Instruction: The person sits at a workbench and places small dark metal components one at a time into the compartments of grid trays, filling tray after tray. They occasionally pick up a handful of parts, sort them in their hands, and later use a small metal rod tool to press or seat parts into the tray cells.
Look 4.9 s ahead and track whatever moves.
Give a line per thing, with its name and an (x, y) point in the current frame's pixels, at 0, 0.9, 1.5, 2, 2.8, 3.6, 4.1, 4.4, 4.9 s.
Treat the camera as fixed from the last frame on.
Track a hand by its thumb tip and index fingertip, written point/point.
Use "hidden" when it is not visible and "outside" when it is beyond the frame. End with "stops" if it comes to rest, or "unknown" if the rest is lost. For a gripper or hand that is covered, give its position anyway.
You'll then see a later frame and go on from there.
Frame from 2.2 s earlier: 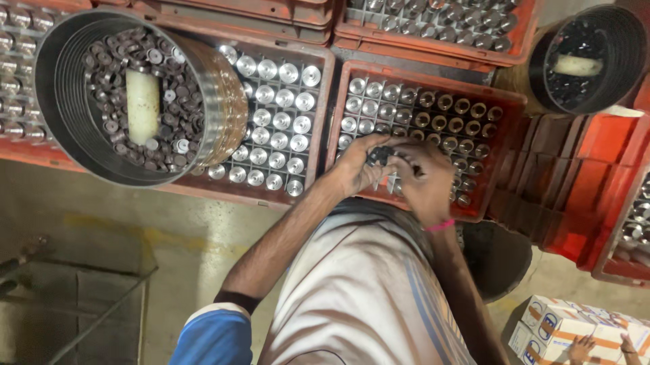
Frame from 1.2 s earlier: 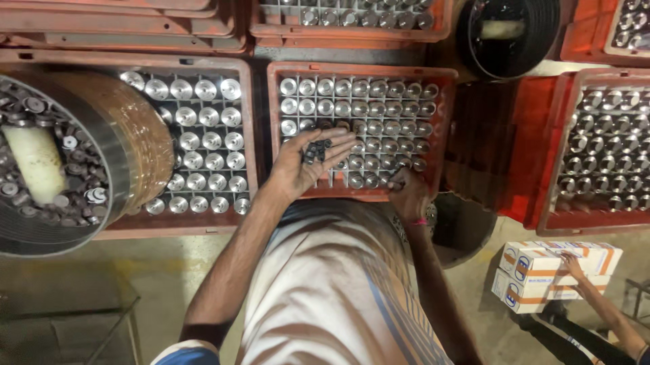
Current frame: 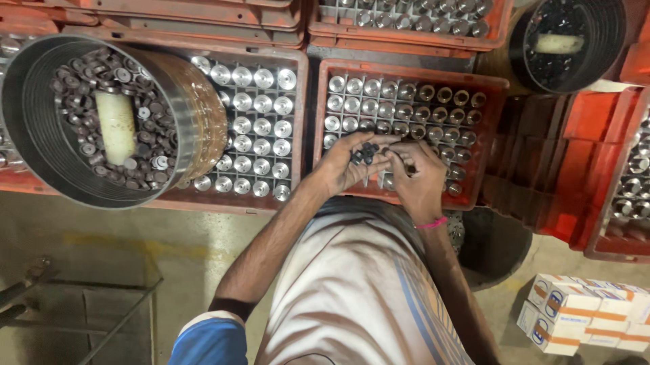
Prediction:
handful of small black parts: (364, 154) (356, 151) (348, 156) (344, 156) (358, 155) (359, 148) (361, 157) (361, 154) (365, 148)
left hand: (370, 132)/(392, 138) (365, 135)/(379, 141) (357, 144)/(372, 145) (347, 140)/(371, 143) (364, 134)/(389, 140) (365, 126)/(390, 134) (365, 135)/(389, 141) (366, 133)/(387, 138) (368, 123)/(394, 131)
right hand: (390, 155)/(393, 148) (390, 162)/(398, 156) (375, 166)/(378, 157) (481, 257)/(489, 248) (415, 180)/(424, 174) (440, 187)/(442, 184) (408, 161)/(411, 154) (388, 155)/(386, 144) (466, 183)/(468, 180)

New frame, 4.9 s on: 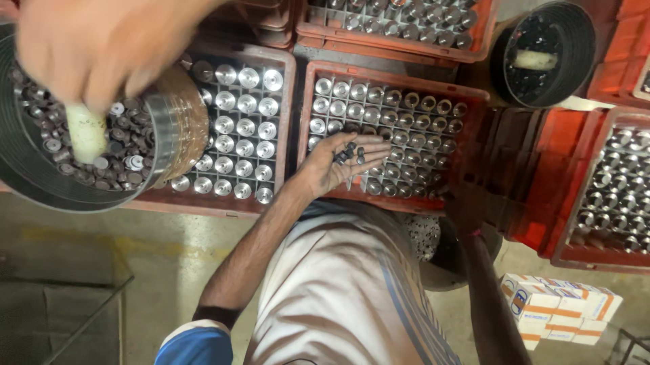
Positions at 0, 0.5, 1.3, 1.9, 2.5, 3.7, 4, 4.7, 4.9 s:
cream plastic rod: (535, 60) (535, 60) (535, 60) (579, 51) (377, 80) (393, 85) (417, 86) (462, 102) (450, 108)
left hand: (352, 130)/(378, 139) (352, 132)/(377, 140) (477, 113)/(485, 102) (282, 160)/(278, 151) (259, 175)/(256, 172) (266, 180)/(258, 172) (263, 180)/(257, 174) stops
right hand: (445, 191)/(446, 188) (436, 189)/(441, 188) (570, 53)/(561, 54) (565, 26)/(596, 12) (366, 87)/(386, 63) (387, 77)/(403, 64) (414, 79)/(427, 67) (469, 91)/(483, 89) (462, 95)/(484, 90)

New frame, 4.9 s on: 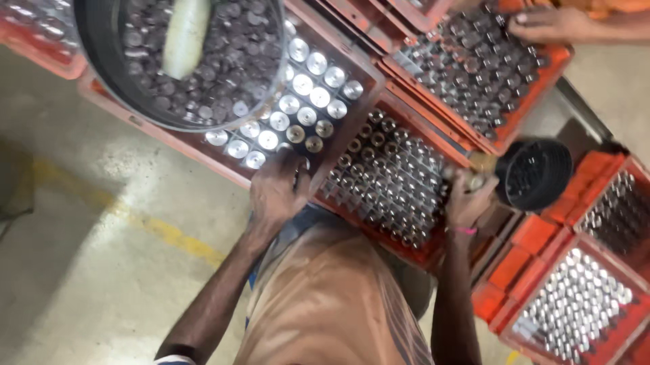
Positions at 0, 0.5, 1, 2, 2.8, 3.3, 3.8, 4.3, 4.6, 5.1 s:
cream plastic rod: (466, 179) (478, 190) (488, 208) (461, 185) (395, 160) (424, 161) (417, 148) (390, 143) (390, 135) (406, 165)
left hand: (304, 170)/(302, 161) (306, 168)/(302, 161) (306, 168)/(303, 163) (306, 170)/(302, 161) (305, 170)/(301, 161) (308, 175)/(318, 159) (307, 167)/(302, 158) (303, 169)/(298, 163) stops
right hand: (481, 173)/(498, 177) (493, 187)/(507, 188) (497, 191)/(508, 191) (453, 178)/(469, 176) (388, 158)/(405, 152) (418, 156)/(442, 149) (407, 148)/(431, 136) (382, 143)/(402, 124) (379, 138)/(400, 122) (392, 165)/(411, 155)

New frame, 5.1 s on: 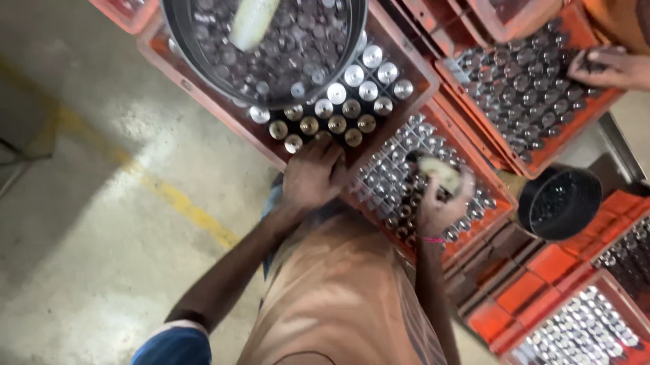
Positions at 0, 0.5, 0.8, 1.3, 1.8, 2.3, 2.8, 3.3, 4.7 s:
cream plastic rod: (441, 174) (462, 205) (449, 207) (463, 219) (486, 240) (488, 251) (481, 256) (471, 245) (422, 189)
right hand: (426, 172)/(447, 165) (444, 197)/(476, 195) (450, 206)/(466, 199) (462, 219)/(484, 217) (481, 233)/(505, 233) (484, 239)/(515, 241) (473, 251)/(495, 252) (457, 241)/(483, 243) (408, 192)/(430, 184)

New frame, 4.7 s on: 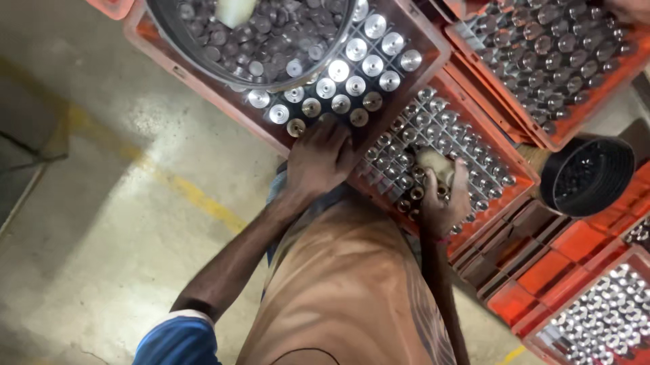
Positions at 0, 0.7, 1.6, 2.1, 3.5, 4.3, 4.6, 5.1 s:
cream plastic rod: (436, 165) (393, 167) (431, 198) (440, 212) (470, 242) (473, 263) (452, 247) (452, 236)
right hand: (420, 170)/(444, 160) (384, 166)/(401, 152) (420, 194)/(428, 192) (434, 213)/(455, 208) (467, 238)/(481, 234) (456, 246)/(471, 245) (446, 243)/(463, 243) (431, 229)/(451, 225)

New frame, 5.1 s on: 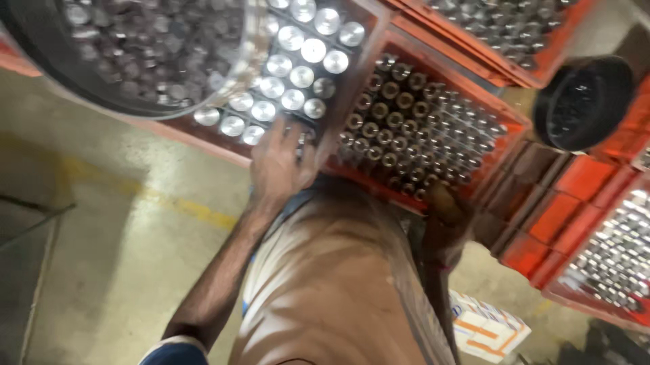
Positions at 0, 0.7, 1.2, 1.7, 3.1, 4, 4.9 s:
cream plastic rod: (446, 202) (424, 189) (473, 215) (595, 124) (585, 109) stops
red grid tray of metal cylinders: (421, 128) (421, 128) (421, 128) (421, 128) (429, 138) (439, 153) (437, 156)
shiny metal cylinder: hidden hidden hidden hidden (415, 76) (518, 132) hidden
left hand: (311, 143)/(304, 134) (307, 143)/(303, 132) (310, 136)/(305, 128) (424, 125)/(428, 115) (386, 99)/(392, 55) (412, 89)/(415, 72) (415, 98)/(429, 76)
right hand: (424, 199)/(443, 190) (411, 184)/(426, 176) (452, 214)/(463, 204) (592, 132)/(599, 124) (412, 91)/(412, 69) (516, 130)/(520, 108) (449, 92)/(468, 83)

